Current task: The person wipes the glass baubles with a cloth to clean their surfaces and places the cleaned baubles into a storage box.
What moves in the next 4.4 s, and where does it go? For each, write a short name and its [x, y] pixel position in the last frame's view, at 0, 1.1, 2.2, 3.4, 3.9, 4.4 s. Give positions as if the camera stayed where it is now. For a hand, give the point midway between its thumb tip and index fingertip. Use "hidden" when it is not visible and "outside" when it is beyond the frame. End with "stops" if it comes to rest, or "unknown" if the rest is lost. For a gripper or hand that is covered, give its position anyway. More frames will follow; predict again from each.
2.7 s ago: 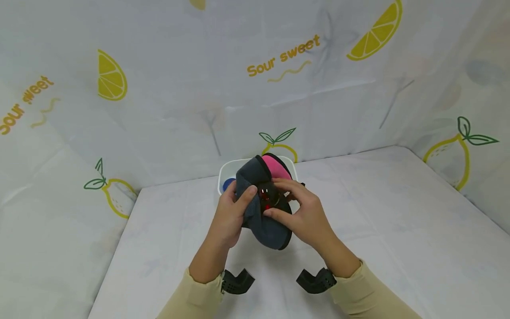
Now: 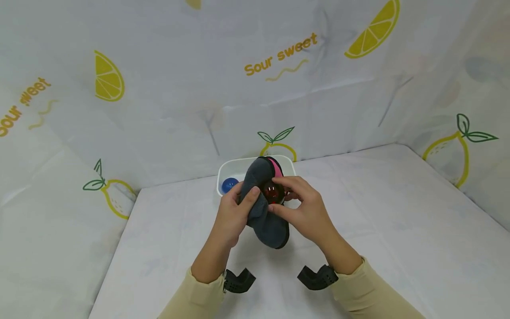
red glass bauble: [273, 192] [274, 190] [266, 189] [269, 182] stops
gray and pink cloth: [262, 204] [261, 193] [250, 189] [196, 206] [194, 209] [193, 210]
left hand: [265, 184] [266, 189] [248, 182] [199, 211] [206, 219] [207, 219]
right hand: [278, 194] [282, 191] [273, 183] [272, 178] [271, 183] [275, 183]

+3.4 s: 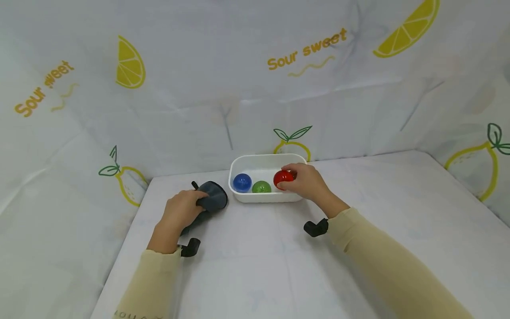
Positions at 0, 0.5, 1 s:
left hand: [211, 204] [218, 213] [219, 213]

